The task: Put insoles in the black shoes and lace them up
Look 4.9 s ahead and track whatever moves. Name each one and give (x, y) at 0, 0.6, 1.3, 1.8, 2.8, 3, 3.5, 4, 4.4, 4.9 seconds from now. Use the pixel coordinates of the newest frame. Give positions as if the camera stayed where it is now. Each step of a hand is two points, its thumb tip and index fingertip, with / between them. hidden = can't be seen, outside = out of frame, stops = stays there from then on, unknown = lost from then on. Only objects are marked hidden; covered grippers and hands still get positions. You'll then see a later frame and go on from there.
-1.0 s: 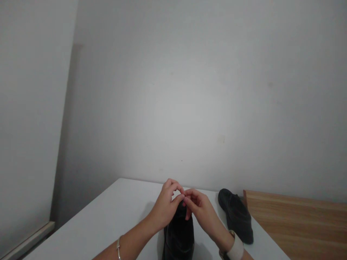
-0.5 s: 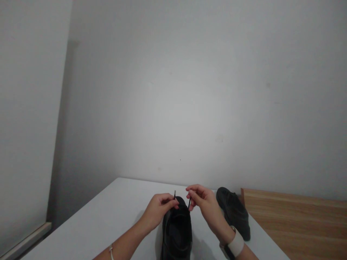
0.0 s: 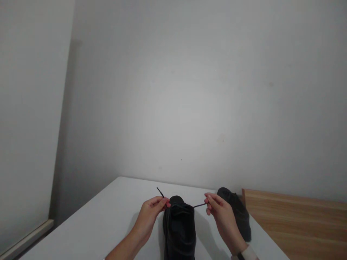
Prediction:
black shoelace: (183, 207) (181, 205) (185, 206) (185, 209) (187, 211) (188, 210) (186, 208) (188, 208) stops
left hand: (169, 199)/(171, 202) (189, 205)/(189, 215) (182, 208)/(189, 210) (179, 209)/(183, 214) (179, 216)/(179, 218) (183, 209)/(181, 210) (190, 209)/(190, 211) (189, 207)/(189, 211) (187, 216)/(187, 212) (184, 209)/(190, 212)
right hand: (206, 196)/(204, 196) (180, 198)/(178, 199) (187, 204)/(184, 209) (187, 208)/(183, 206) (196, 205)/(195, 206) (196, 204)/(195, 206) (187, 203)/(186, 202) (193, 205)/(190, 209) (195, 216)/(193, 219) (188, 204)/(184, 207)

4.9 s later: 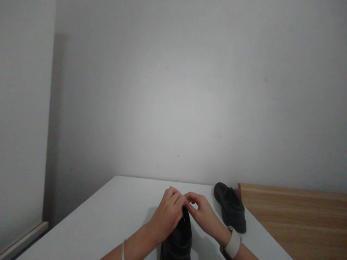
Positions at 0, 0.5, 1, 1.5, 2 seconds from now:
black shoe: (177, 230) (177, 230) (177, 230) (177, 230) (192, 211)
black shoelace: (184, 207) (183, 204) (181, 207) (177, 207) (191, 190)
left hand: (180, 205)/(185, 208) (180, 205)/(186, 203) (178, 211)/(179, 216) (161, 196)/(165, 197) (159, 195)/(160, 200)
right hand: (184, 200)/(179, 203) (181, 201)/(179, 205) (187, 204)/(184, 204) (184, 215)/(183, 218) (198, 225)/(194, 215)

